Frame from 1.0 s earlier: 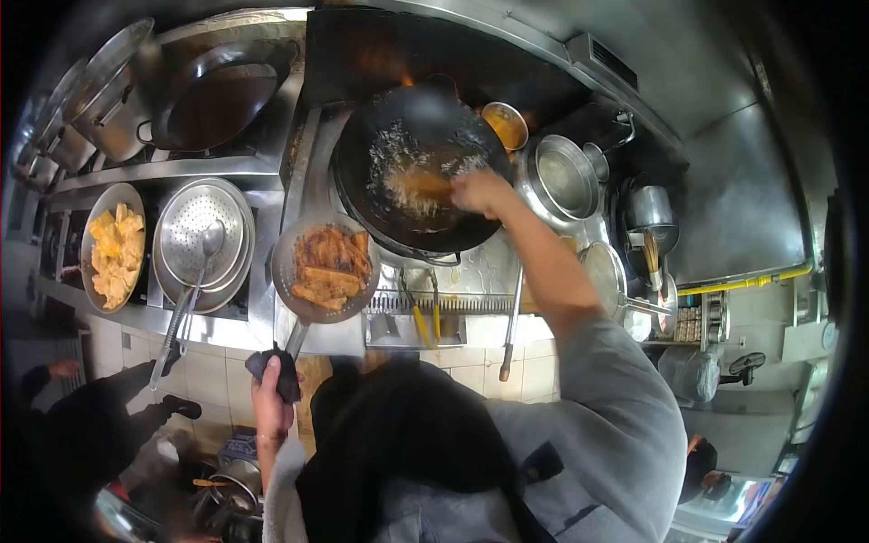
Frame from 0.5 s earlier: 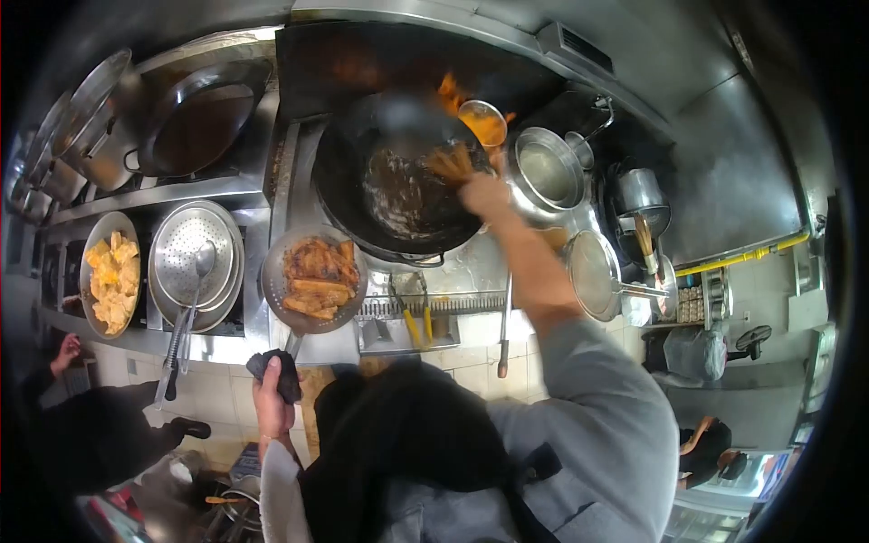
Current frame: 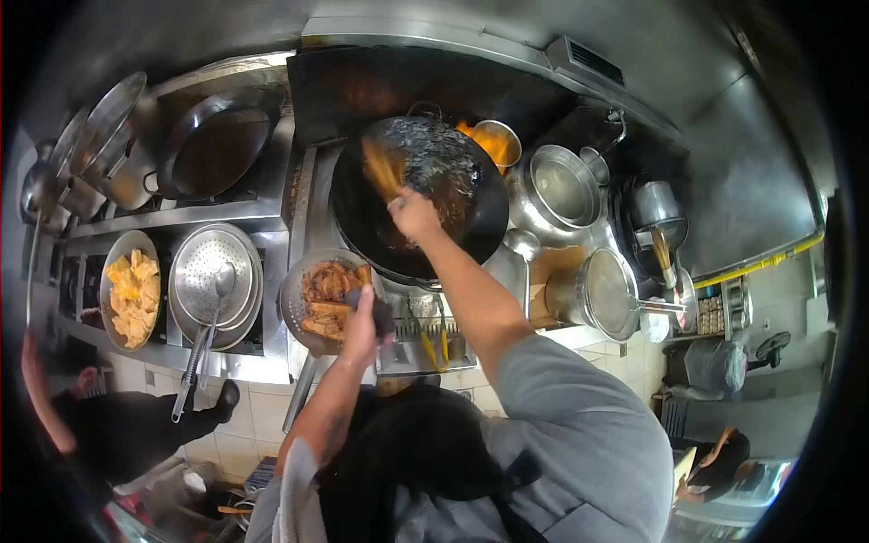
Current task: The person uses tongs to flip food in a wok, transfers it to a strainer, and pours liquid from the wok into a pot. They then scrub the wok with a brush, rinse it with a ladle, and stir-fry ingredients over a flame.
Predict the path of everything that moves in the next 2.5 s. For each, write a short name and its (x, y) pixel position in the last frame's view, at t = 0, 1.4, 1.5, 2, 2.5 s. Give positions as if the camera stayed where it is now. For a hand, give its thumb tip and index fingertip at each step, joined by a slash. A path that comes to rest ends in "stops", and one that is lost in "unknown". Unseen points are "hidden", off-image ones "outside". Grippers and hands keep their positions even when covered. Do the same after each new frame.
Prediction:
large black wok: (418, 197) (441, 193) (441, 188) (451, 175) (457, 173)
bamboo wok brush: (388, 179) (564, 276) (551, 311) (522, 306) (521, 309)
dark cloth: (372, 314) (420, 294) (419, 275) (441, 251) (407, 264)
left hand: (365, 284)/(382, 300) (438, 289)/(434, 290) (442, 279)/(438, 280) (461, 258)/(435, 245) (424, 274)/(406, 257)
right hand: (401, 201)/(404, 190) (582, 318)/(588, 293) (572, 354)/(574, 332) (514, 346)/(525, 322) (432, 352)/(443, 320)

